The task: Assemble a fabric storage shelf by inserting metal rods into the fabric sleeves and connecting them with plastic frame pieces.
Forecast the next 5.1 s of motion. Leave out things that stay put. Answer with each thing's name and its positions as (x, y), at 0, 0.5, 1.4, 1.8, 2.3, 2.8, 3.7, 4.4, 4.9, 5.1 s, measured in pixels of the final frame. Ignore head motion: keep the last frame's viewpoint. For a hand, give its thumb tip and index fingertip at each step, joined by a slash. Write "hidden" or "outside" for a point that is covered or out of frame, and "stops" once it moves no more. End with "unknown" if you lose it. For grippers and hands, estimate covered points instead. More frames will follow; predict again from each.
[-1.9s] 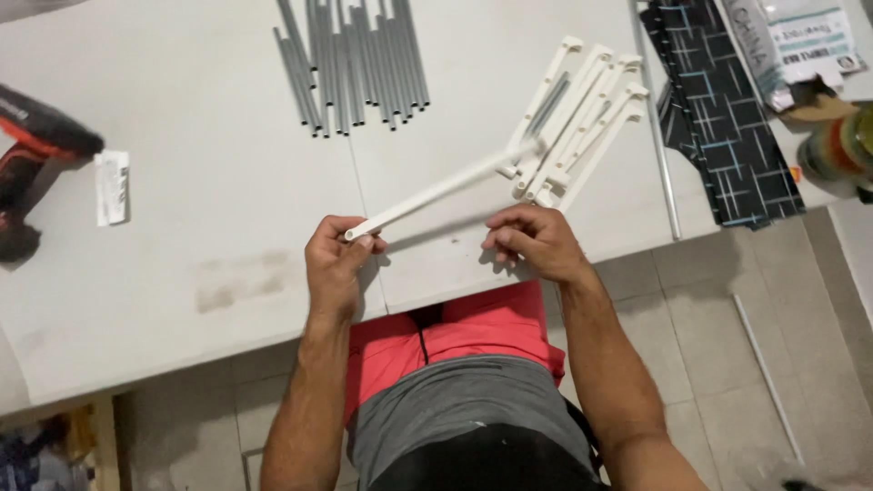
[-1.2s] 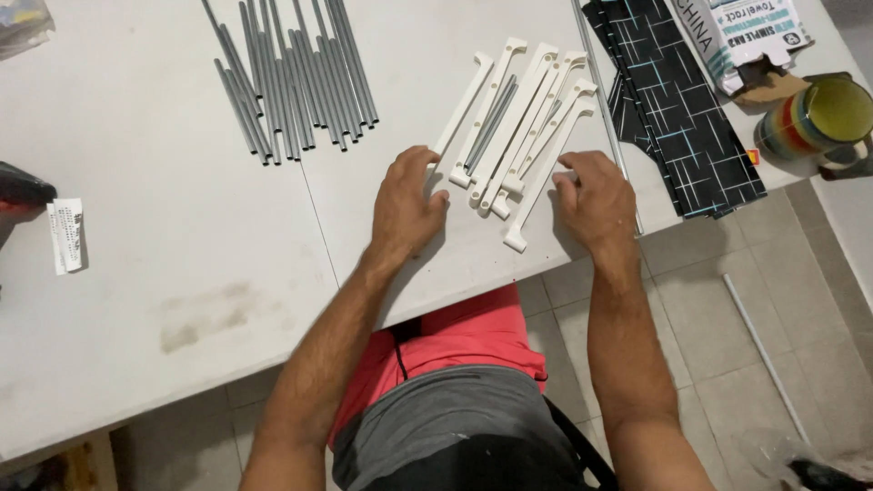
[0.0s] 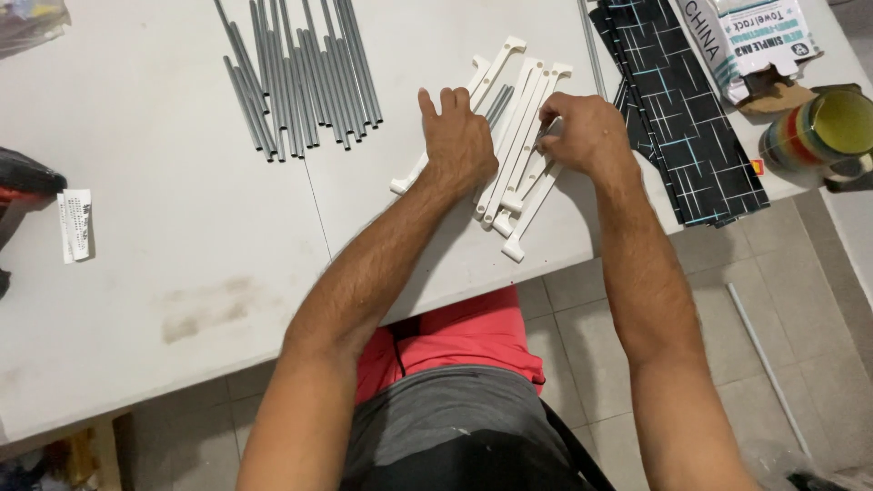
white plastic frame piece: (441, 125) (441, 125) (441, 125) (441, 125) (441, 125) (450, 109) (469, 48) (457, 51) stops
white plastic frame piece: (480, 98) (476, 97) (464, 109) (464, 109) (464, 109) (466, 100) (482, 28) (467, 26) stops
white plastic bar: (506, 135) (506, 135) (506, 135) (506, 135) (506, 135) (506, 135) (500, 38) (479, 43) stops
white plastic bar: (517, 145) (517, 145) (517, 145) (517, 145) (517, 145) (517, 145) (512, 31) (489, 34) stops
white plastic frame piece: (536, 136) (527, 129) (532, 110) (532, 110) (532, 110) (532, 110) (521, 33) (498, 22) stops
white plastic frame piece: (539, 166) (539, 166) (539, 166) (539, 166) (539, 166) (530, 143) (532, 57) (509, 14) stops
white plastic frame piece: (546, 187) (546, 187) (546, 187) (546, 187) (546, 187) (535, 159) (548, 63) (528, 15) stops
short gray metal rod: (488, 117) (477, 120) (465, 138) (437, 120) (255, 79) (49, 117) stops
short gray metal rod: (495, 120) (484, 122) (469, 143) (440, 118) (270, 77) (320, 101) stops
short gray metal rod: (548, 132) (542, 127) (612, 91) (455, 117) (281, 83) (343, 110) stops
long gray metal rod: (606, 112) (606, 112) (606, 112) (606, 112) (606, 112) (606, 112) (606, 112) (592, 95) (546, 79) (418, 98)
left hand: (479, 153)/(471, 141) (466, 158)/(464, 151) (465, 165)/(453, 160) (465, 154)/(468, 168) (280, 111)/(264, 96) (441, 224)/(440, 163) (513, 125)/(490, 67) (485, 198)/(503, 155) (210, 154)/(171, 134) (155, 154)/(121, 139)
right hand: (542, 146)/(545, 125) (558, 132)/(546, 127) (657, 94)/(652, 94) (463, 183)/(460, 141) (513, 219)/(526, 178) (504, 239)/(539, 166) (543, 165)/(544, 112) (601, 138)/(617, 138) (555, 126)/(556, 104) (434, 133)/(437, 117)

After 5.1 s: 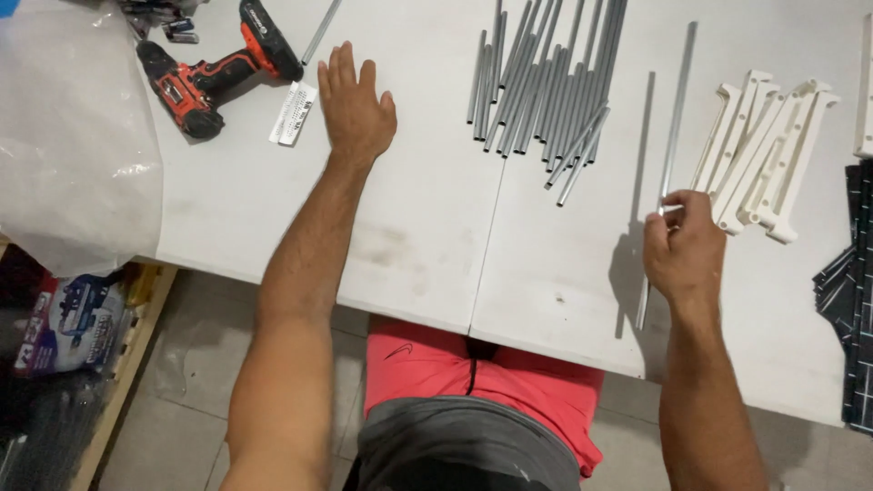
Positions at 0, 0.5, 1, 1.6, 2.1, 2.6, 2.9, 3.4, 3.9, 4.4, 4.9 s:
short gray metal rod: (322, 27) (342, 21) (468, 69) (482, 65) stops
short gray metal rod: (576, 146) (576, 146) (576, 146) (576, 146) (593, 137) (593, 130) (573, 119) stops
short gray metal rod: (582, 157) (582, 157) (582, 157) (582, 157) (595, 150) (603, 142) (603, 139) (606, 136) (606, 135) (648, 129) (634, 119)
long gray metal rod: (666, 177) (624, 115) (628, 95) (622, 96) (627, 93) (627, 93) (627, 93) (627, 93) (636, 95) (658, 104) (675, 104)
left hand: (386, 95)/(371, 70) (374, 52)/(349, 36) (461, 99)/(471, 78) (477, 94)/(485, 74) (481, 92)/(485, 70) stops
right hand: (659, 215)/(665, 201) (611, 196)/(627, 176) (573, 206)/(606, 146) (570, 226)/(608, 146) (541, 211)/(563, 156) (555, 203)/(548, 190) (571, 197)/(561, 201) (573, 193)/(562, 195) (597, 197)/(588, 199) (646, 186)/(634, 168) (614, 185)/(649, 156)

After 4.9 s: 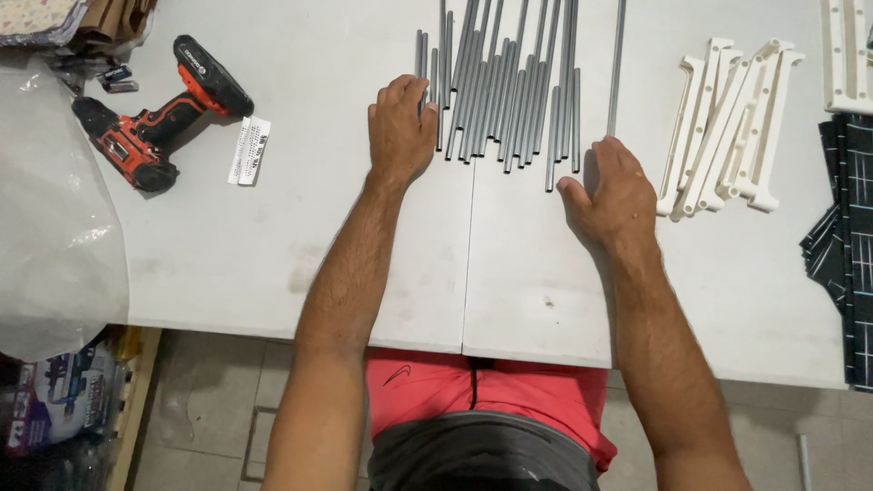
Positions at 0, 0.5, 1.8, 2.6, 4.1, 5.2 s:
long gray metal rod: (615, 90) (583, 103) (576, 81) (576, 74) (584, 38) (584, 38)
black patterned fabric sleeve with gray underside: (855, 251) (855, 251) (855, 251) (855, 251) outside outside
right hand: (568, 180)/(599, 145) (539, 224)/(570, 149) (553, 175)/(562, 138) (576, 190)/(563, 135) (852, 301)/outside outside

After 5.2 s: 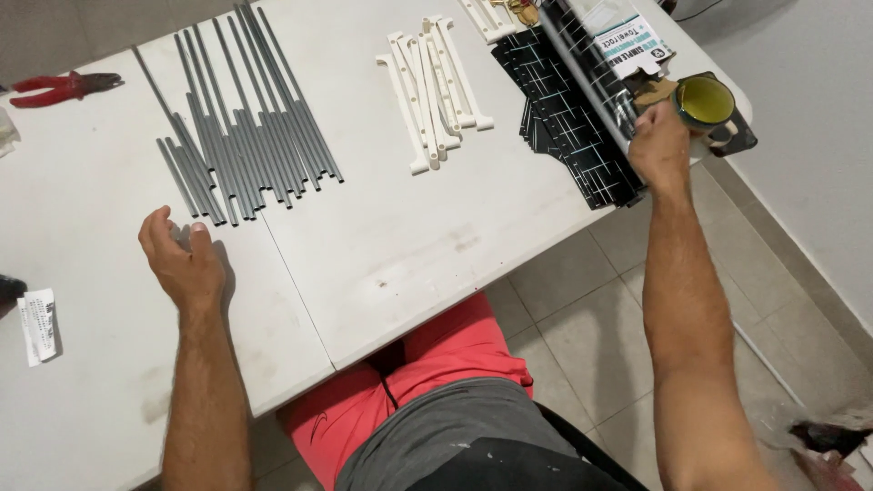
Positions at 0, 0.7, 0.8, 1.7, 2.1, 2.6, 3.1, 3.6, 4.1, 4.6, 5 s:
long gray metal rod: (297, 90) (297, 90) (297, 90) (297, 90) (298, 109) (343, 129) (369, 150) (441, 168) (470, 239) (490, 263) (488, 264)
black patterned fabric sleeve with gray underside: (595, 79) (614, 49) (589, 48) (266, 335) (261, 331) (251, 325) (227, 349) (225, 343) (225, 340) (212, 347) (213, 349)
left hand: (194, 229)/(171, 211) (193, 233)/(168, 213) (199, 233)/(163, 211) (358, 343)/(341, 313) (361, 326)/(332, 292) (351, 332)/(324, 294) (343, 287)/(334, 254) (330, 286)/(345, 263) (342, 292)/(351, 278) (326, 288)/(338, 294) (330, 290)/(344, 293)
right hand: (642, 123)/(639, 126) outside/(735, 26) outside/(748, 19) (343, 265)/(329, 241) (357, 191)/(350, 183) (385, 174)/(388, 164) (387, 181)/(388, 158) (438, 202)/(435, 199) (504, 245)/(502, 242) (514, 261)/(514, 259) (511, 262)/(511, 259)

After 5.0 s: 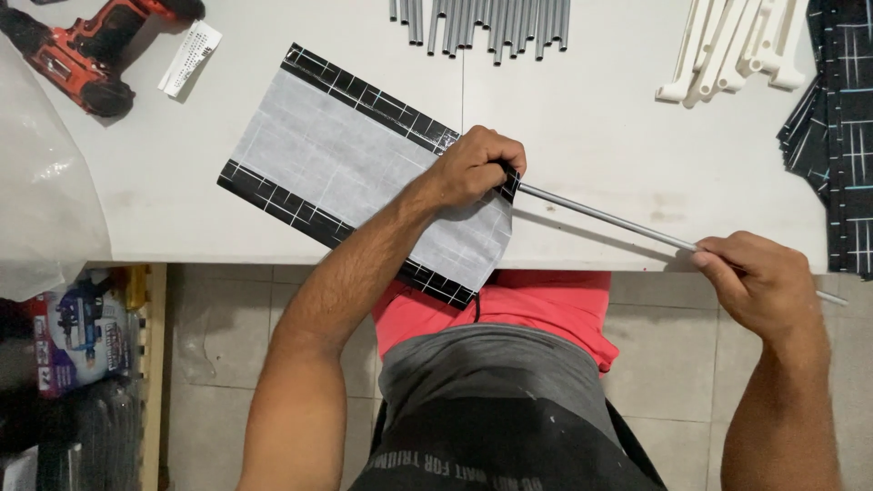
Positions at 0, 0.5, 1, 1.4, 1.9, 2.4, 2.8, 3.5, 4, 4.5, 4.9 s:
long gray metal rod: (679, 244) (673, 240) (674, 240) (684, 238) (697, 239) (706, 235) (708, 226) (709, 216) (711, 218) (715, 214) (719, 217)
black patterned fabric sleeve with gray underside: (368, 177) (369, 176) (368, 176) (368, 177) (372, 177) (363, 173) (365, 180) (366, 197) (387, 206) (386, 214) (385, 214)
left hand: (500, 177)/(509, 188) (502, 178)/(504, 190) (503, 180)/(501, 190) (511, 180)/(510, 191) (526, 176)/(522, 186) (531, 171)/(522, 170) (534, 174)/(520, 167) (541, 177)/(504, 171) (533, 153)/(520, 158) (539, 160)/(502, 165) (541, 162)/(502, 167)
right hand: (699, 254)/(698, 250) (693, 253)/(694, 249) (692, 250)/(694, 246) (703, 248)/(706, 244) (716, 251)/(722, 253) (722, 247)/(728, 251) (717, 234)/(730, 223) (710, 219)/(716, 209) (713, 227)/(718, 216) (729, 214)/(734, 208) (732, 228)/(734, 209)

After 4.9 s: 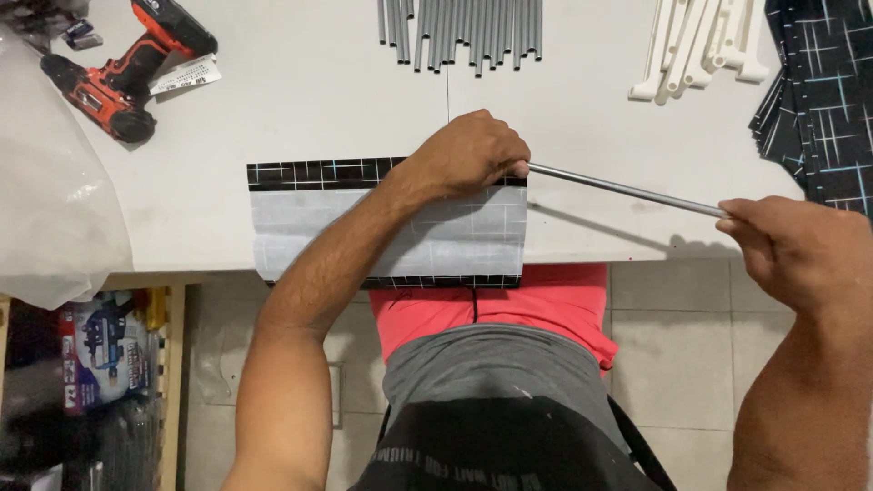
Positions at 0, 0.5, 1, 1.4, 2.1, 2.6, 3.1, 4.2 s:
long gray metal rod: (707, 209) (707, 205) (719, 197) (707, 213) (717, 210) (718, 210) (709, 222) (685, 229)
black patterned fabric sleeve with gray underside: (389, 222) (389, 223) (394, 222) (395, 223) (407, 216) (408, 219) (410, 217) (441, 225)
left hand: (532, 166)/(497, 173) (529, 156)/(499, 167) (541, 169)/(503, 168) (540, 167)/(510, 165) (532, 150)/(530, 160) (543, 154)/(544, 163) (560, 159)/(527, 161) (589, 207)/(572, 207)
right hand: (726, 221)/(726, 203) (723, 210)/(724, 199) (728, 192)/(736, 196) (721, 221)/(719, 220) (730, 214)/(732, 205) (729, 207)/(733, 206) (719, 230)/(717, 225) (624, 218)/(624, 200)

